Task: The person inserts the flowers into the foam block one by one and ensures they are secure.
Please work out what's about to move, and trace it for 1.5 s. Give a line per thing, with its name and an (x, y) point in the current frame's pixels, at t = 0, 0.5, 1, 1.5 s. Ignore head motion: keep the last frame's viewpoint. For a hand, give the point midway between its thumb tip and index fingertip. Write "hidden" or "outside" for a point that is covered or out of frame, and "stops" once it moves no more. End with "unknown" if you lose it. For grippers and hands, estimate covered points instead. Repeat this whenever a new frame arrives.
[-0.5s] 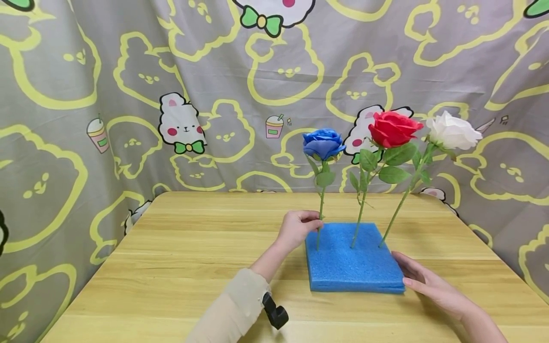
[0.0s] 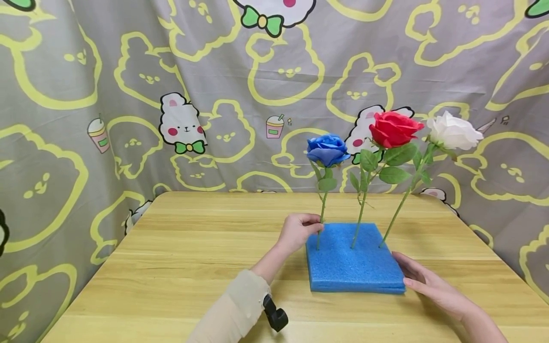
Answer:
blue artificial rose: (326, 179) (329, 186) (329, 192) hidden
left hand: (324, 225) (326, 230) (325, 236) unknown

